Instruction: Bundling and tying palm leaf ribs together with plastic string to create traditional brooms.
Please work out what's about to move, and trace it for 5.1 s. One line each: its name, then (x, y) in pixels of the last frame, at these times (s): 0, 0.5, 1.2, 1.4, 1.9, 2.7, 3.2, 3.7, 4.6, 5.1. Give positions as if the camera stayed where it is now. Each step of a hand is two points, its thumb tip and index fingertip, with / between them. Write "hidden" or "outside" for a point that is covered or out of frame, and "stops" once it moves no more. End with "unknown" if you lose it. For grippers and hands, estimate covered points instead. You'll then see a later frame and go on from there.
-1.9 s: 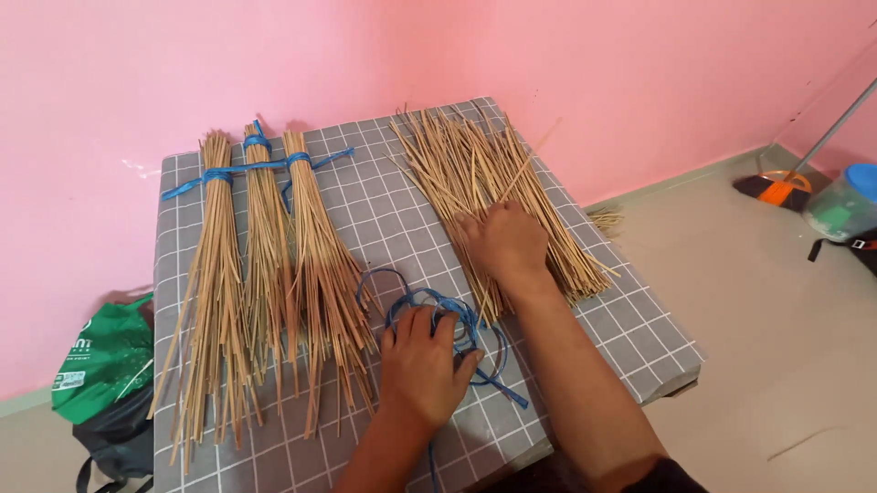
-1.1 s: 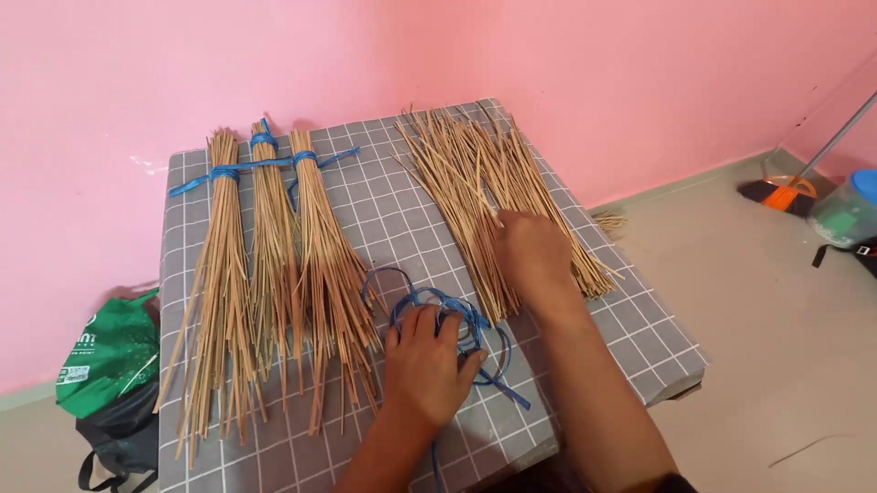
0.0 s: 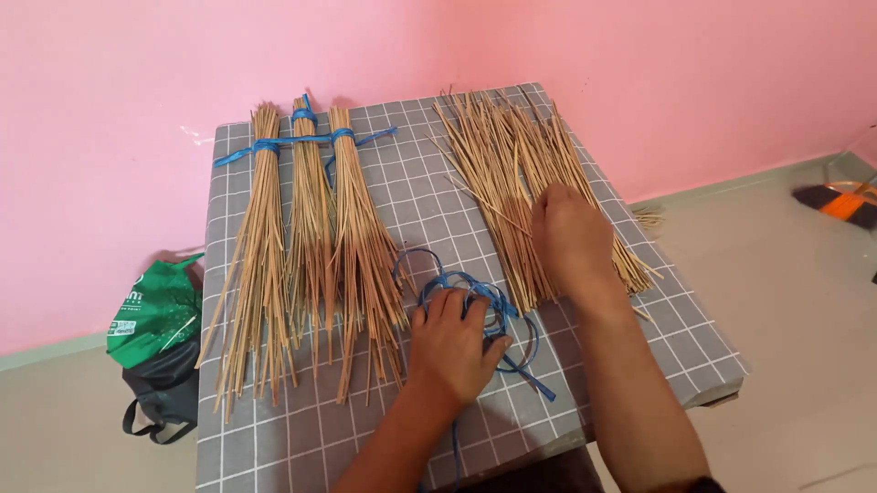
bundle of palm leaf ribs: (363, 242) (363, 242) (363, 242) (363, 242) (363, 242) (363, 242) (368, 227) (351, 57) (186, 163) (435, 61)
blue plastic string tie: (343, 134) (343, 134) (343, 134) (343, 134) (343, 134) (343, 134) (343, 134) outside (445, 252) (471, 230)
tangle of blue plastic string: (476, 307) (476, 307) (476, 307) (476, 307) (476, 307) (469, 314) (470, 313) (466, 313) (491, 337) (491, 337)
left hand: (504, 338)/(484, 300) (503, 337)/(483, 298) (504, 335)/(484, 297) (504, 336)/(484, 298) (507, 339)/(485, 300) (384, 174)/(373, 169) (369, 184)/(359, 179) outside (363, 220)/(358, 226) (482, 282)/(448, 245)
right hand: (540, 199)/(547, 202) (568, 237)/(571, 237) (572, 245)/(569, 230) (556, 222)/(560, 211) (489, 243)/(491, 204) (455, 290)/(443, 265) (459, 299)/(455, 283) (466, 293)/(452, 277) (456, 283)/(455, 227) (461, 270)/(458, 250)

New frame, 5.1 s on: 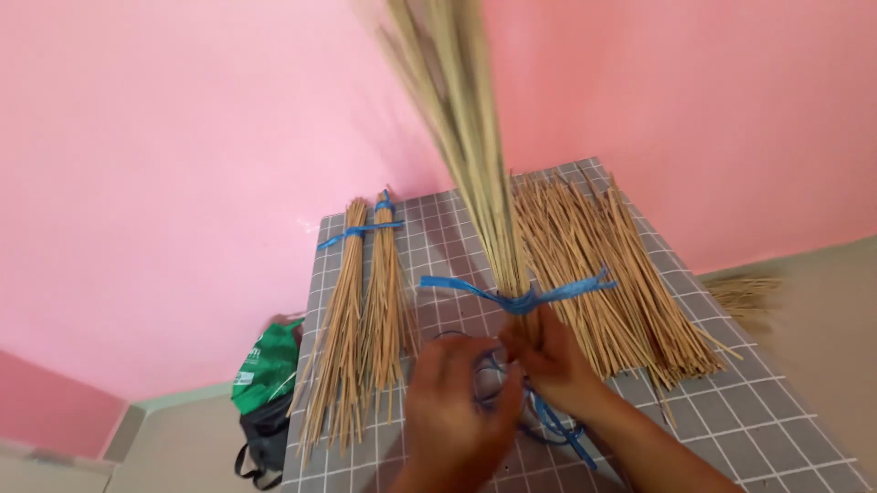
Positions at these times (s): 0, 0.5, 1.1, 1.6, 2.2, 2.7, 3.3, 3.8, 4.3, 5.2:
bundle of palm leaf ribs: (474, 157) (527, 168) (491, 206) (496, 209) (514, 209) (498, 211) (453, 200) (519, 180) (611, 158) (677, 126)
blue plastic string tie: (518, 301) (486, 320) (488, 326) (497, 327) (503, 327) (500, 324) (475, 321) (508, 337) (508, 328) (513, 362)
left hand: (507, 364)/(477, 326) (485, 346)/(487, 319) (490, 351)/(499, 341) (504, 349)/(507, 341) (508, 354)/(506, 339) (492, 341)/(500, 345) (484, 345)/(487, 336) (510, 366)/(507, 346) (503, 365)/(439, 346) (513, 360)/(496, 356)
right hand: (502, 344)/(499, 325) (493, 371)/(502, 363) (504, 341)/(501, 330) (509, 342)/(500, 323) (509, 336)/(500, 324) (528, 341)/(537, 358) (584, 291)/(587, 298) (496, 304)/(496, 218) (490, 263)/(508, 250) (568, 179)/(590, 151)

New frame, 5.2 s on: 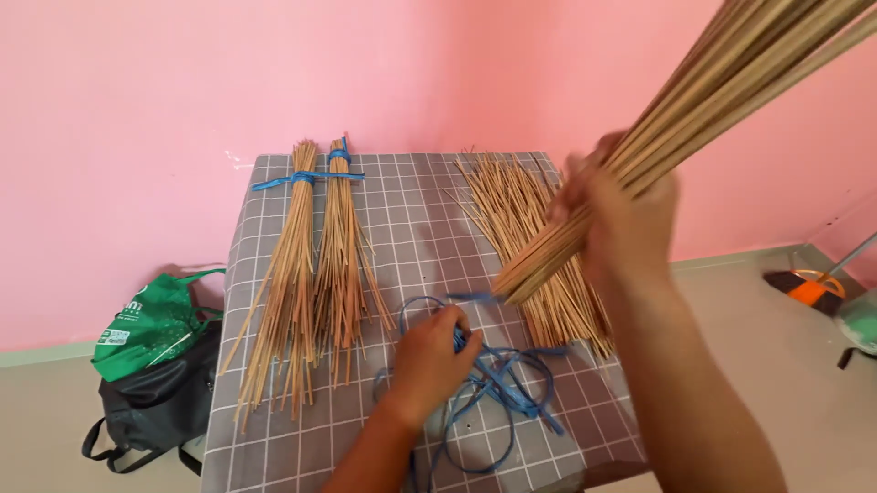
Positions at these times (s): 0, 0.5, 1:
bundle of palm leaf ribs: (665, 137) (571, 213) (552, 216)
blue plastic string tie: (460, 337) (472, 348) (490, 349)
tangle of blue plastic string: (491, 386) (497, 395) (511, 385)
left hand: (474, 330)/(459, 326) (504, 370)/(479, 326) (513, 399)/(504, 352)
right hand: (582, 161)/(606, 140) (559, 229)/(570, 212) (545, 235)/(560, 220)

